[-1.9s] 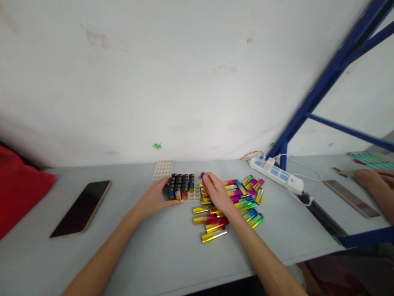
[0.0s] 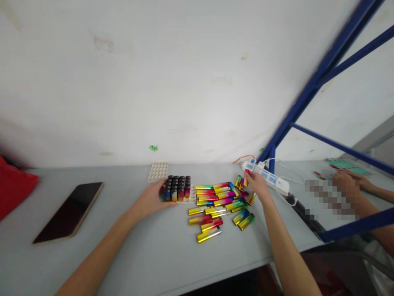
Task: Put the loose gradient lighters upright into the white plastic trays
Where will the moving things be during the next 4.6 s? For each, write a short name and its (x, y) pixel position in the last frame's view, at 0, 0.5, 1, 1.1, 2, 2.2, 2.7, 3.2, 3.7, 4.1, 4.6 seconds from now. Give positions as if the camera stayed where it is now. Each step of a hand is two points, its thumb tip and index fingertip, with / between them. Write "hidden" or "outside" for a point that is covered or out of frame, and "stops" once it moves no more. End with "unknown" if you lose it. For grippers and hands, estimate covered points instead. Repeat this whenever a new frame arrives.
red-gold gradient lighter: (249, 175) (230, 179) (200, 186) (200, 187) (190, 193) (190, 194) (189, 193) (186, 195) stops
red-gold gradient lighter: hidden hidden hidden hidden hidden hidden hidden hidden (217, 183) (212, 179) (210, 179)

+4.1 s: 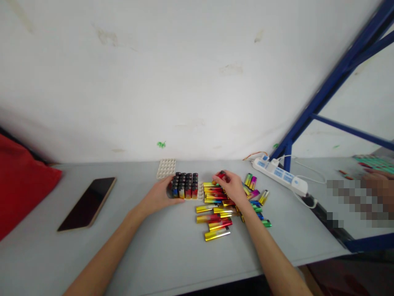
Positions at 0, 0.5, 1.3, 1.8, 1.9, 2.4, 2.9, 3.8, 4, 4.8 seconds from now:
red-gold gradient lighter: (220, 177) (218, 177) (213, 177) (203, 183) (202, 183) stops
green-gold gradient lighter: (211, 184) hidden hidden hidden hidden (212, 182) (216, 174) (215, 183) (215, 184) (204, 185)
right hand: (213, 174)/(216, 179) (210, 172)/(216, 185) (207, 176)/(210, 183) (202, 183)/(202, 186) (201, 185)/(201, 187) (212, 183)/(207, 180) (216, 175)/(215, 173) (212, 170)/(214, 187) (212, 173)/(214, 189) (201, 182)/(203, 185)

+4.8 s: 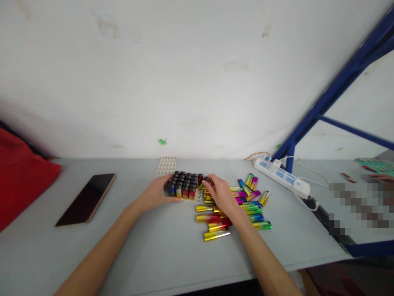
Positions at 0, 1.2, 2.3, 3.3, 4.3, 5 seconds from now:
red-gold gradient lighter: hidden (216, 182) (219, 182) (202, 187) stops
red-gold gradient lighter: hidden hidden hidden hidden (212, 184) (218, 176)
right hand: (201, 181)/(203, 184) (216, 183)/(216, 184) (210, 176)/(217, 189) (201, 187)/(201, 190) (214, 182)/(212, 187) (211, 171)/(210, 182)

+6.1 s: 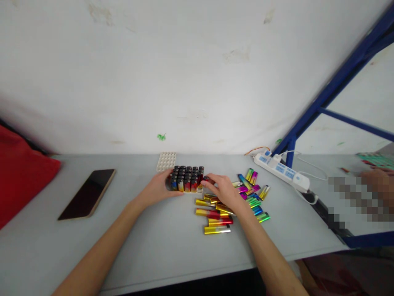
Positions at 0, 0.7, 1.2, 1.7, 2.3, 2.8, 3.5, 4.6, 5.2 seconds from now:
white plastic tray filled with lighters: (187, 183) (186, 183) (187, 183) (187, 183) (188, 183) (186, 183) (187, 180) (187, 179) (192, 166)
red-gold gradient lighter: hidden hidden (220, 194) (215, 184) stops
silver-gold gradient lighter: hidden hidden hidden hidden (230, 198) (219, 167) (216, 175) (204, 184) (204, 169)
left hand: (184, 193)/(180, 172) (184, 193)/(180, 173) (184, 193)/(180, 173) (184, 192)/(180, 172) (184, 193)/(180, 172) (183, 193)/(179, 172) (183, 191)/(179, 170) (185, 189)/(181, 170) (187, 177)/(179, 162)
right hand: (199, 180)/(206, 188) (199, 180)/(208, 187) (220, 196)/(221, 195) (219, 181)/(219, 177) (235, 200)/(229, 197) (221, 154)/(220, 161) (214, 164)/(213, 182) (197, 186)/(198, 186) (214, 171)/(219, 179)

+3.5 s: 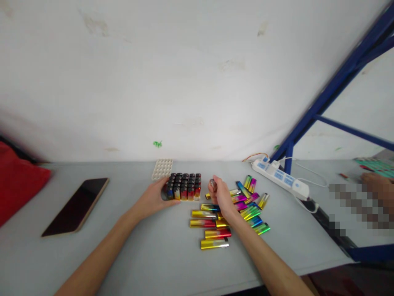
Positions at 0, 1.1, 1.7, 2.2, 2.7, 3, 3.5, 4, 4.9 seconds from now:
white plastic tray filled with lighters: (183, 190) (183, 188) (189, 174) (197, 161) stops
white plastic tray: (163, 169) (163, 169) (163, 169) (160, 169) (171, 185) (197, 187) (196, 188) (198, 188) (193, 190)
red-gold gradient lighter: (213, 194) (213, 194) (213, 194) (213, 194) (213, 194) (220, 177) (215, 174) (218, 180) (189, 175)
silver-gold gradient lighter: (213, 185) (201, 194) (201, 177) (207, 164) stops
left hand: (180, 200)/(175, 178) (181, 198)/(178, 178) (184, 185)/(176, 170) (185, 168)/(178, 155) (167, 199)/(167, 195) (188, 197)/(193, 189) (187, 200)/(184, 184) (187, 200)/(185, 183) (190, 201)/(184, 189)
right hand: (211, 172)/(210, 191) (194, 196)/(195, 195) (211, 179)/(216, 187) (228, 177)/(229, 182) (211, 197)/(208, 194) (217, 179)/(217, 178) (212, 169)/(210, 173) (215, 170)/(219, 186) (187, 170)/(193, 177)

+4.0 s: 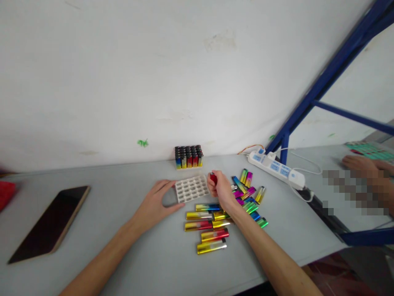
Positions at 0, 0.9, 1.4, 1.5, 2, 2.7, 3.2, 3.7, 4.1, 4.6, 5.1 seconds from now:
white plastic tray: (192, 188) (187, 191) (185, 194) (188, 193) (191, 189) (191, 190) (190, 189) (188, 192) (186, 194) (183, 194) (187, 190)
red-gold gradient lighter: (213, 178) (178, 176) (175, 182) stops
blue-gold gradient lighter: (207, 207) (207, 207) (207, 207) (207, 207) (205, 205) (197, 179) (204, 179) (199, 180) (188, 186) (181, 183) (179, 182)
right hand: (209, 167)/(215, 184) (178, 171)/(186, 177) (172, 184)/(176, 177) (184, 184)/(184, 176) (210, 206)/(211, 206) (202, 166)/(201, 169) (193, 174)/(201, 187) (191, 179)/(197, 188) (184, 182)/(192, 190) (179, 187)/(182, 187) (180, 192)/(185, 192)

